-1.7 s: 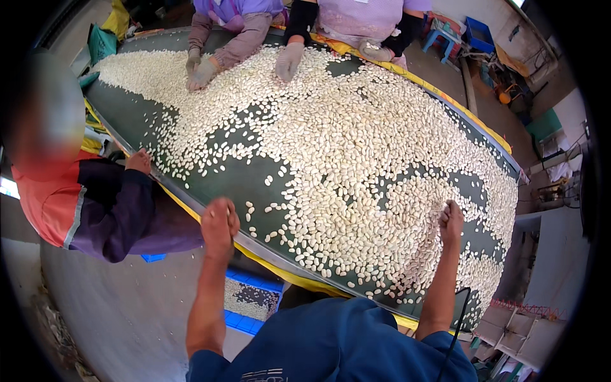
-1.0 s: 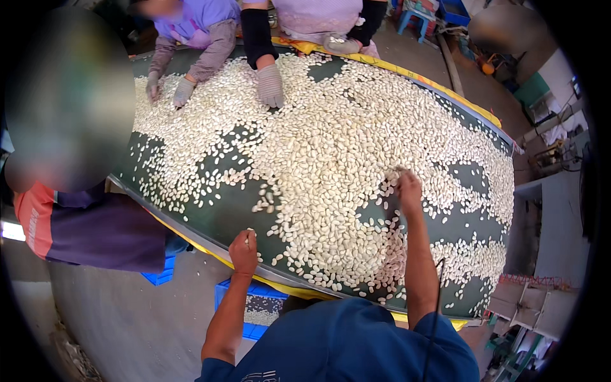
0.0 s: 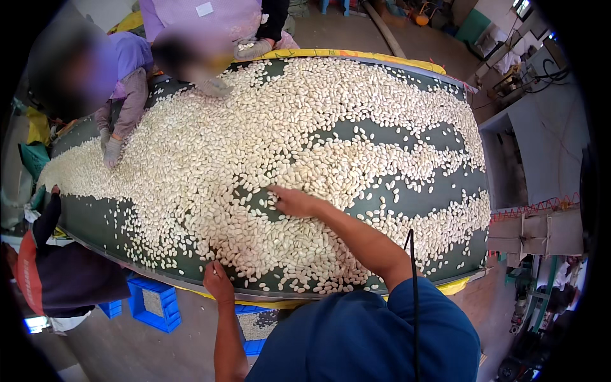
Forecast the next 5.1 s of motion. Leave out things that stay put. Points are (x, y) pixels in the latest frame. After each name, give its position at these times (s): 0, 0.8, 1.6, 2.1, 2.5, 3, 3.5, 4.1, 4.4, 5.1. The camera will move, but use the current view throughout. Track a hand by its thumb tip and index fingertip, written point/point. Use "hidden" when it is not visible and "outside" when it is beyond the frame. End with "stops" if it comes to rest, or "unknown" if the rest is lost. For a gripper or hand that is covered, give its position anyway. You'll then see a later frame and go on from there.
handful of white beans: (215, 271) (197, 267) (182, 264) (170, 262) (163, 257) (191, 266) (195, 264) (183, 268) (178, 265) (166, 264)
left hand: (216, 263)/(217, 263) (197, 259)/(199, 260) (183, 256)/(184, 257) (170, 253)/(173, 254) (165, 249)/(167, 249) (195, 258)/(197, 258) (198, 257)/(199, 258) (187, 260)/(192, 266) (180, 259)/(183, 262) (169, 256)/(172, 260)
right hand: (279, 201)/(270, 185) (314, 119)/(313, 122) (299, 128)/(298, 133) (316, 175)/(311, 176) (384, 219)/(385, 218) (349, 170)/(345, 178) (310, 151)/(310, 152) (396, 98)/(394, 95) (298, 98)/(297, 97) (339, 123)/(332, 120)

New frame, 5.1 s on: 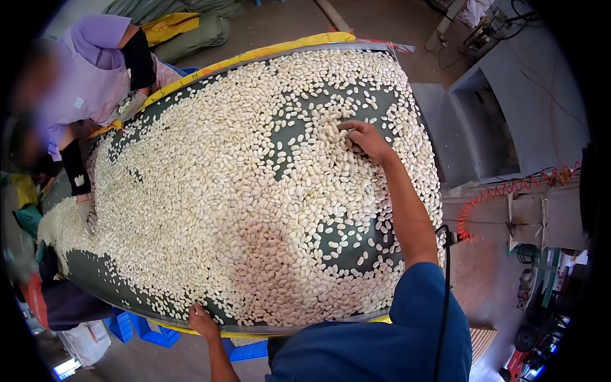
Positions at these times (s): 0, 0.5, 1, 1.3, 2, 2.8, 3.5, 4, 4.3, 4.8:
handful of white beans: (196, 312) (188, 310) (182, 309) (176, 305) (165, 304) (157, 304) (147, 302) (142, 297) (140, 296) (132, 296)
left hand: (197, 304)/(200, 305) (188, 303)/(191, 302) (182, 302)/(184, 302) (176, 299)/(178, 299) (164, 296)/(167, 297) (155, 297)/(157, 297) (146, 295)/(149, 296) (140, 291)/(143, 292) (137, 291)/(141, 291) (131, 288)/(134, 289)
right hand: (354, 131)/(345, 128) (295, 84)/(292, 78) (189, 225)/(179, 218) (242, 166)/(243, 150) (197, 180)/(199, 178) (233, 99)/(230, 104) (141, 237)/(138, 232) (227, 160)/(228, 153) (187, 210)/(188, 203) (179, 138)/(185, 140)

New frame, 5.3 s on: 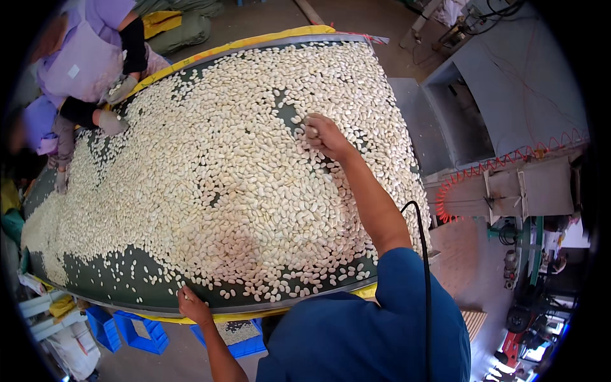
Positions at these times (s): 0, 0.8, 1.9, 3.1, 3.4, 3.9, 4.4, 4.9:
handful of white beans: (186, 297) (169, 296) (154, 295) (144, 288) (141, 286) (143, 320) (145, 334) (157, 354)
left hand: (185, 287)/(187, 289) (168, 288)/(170, 289) (152, 286)/(154, 287) (156, 264)/(161, 262) (146, 271)/(150, 272) (135, 312)/(134, 313) (139, 332)/(138, 331) (152, 354)/(149, 352)
right hand: (308, 121)/(308, 126) (338, 117)/(332, 125) (229, 184)/(226, 173) (140, 268)/(144, 273) (127, 276)/(128, 273) (166, 187)/(172, 183) (128, 313)/(128, 311) (112, 245)/(112, 245)

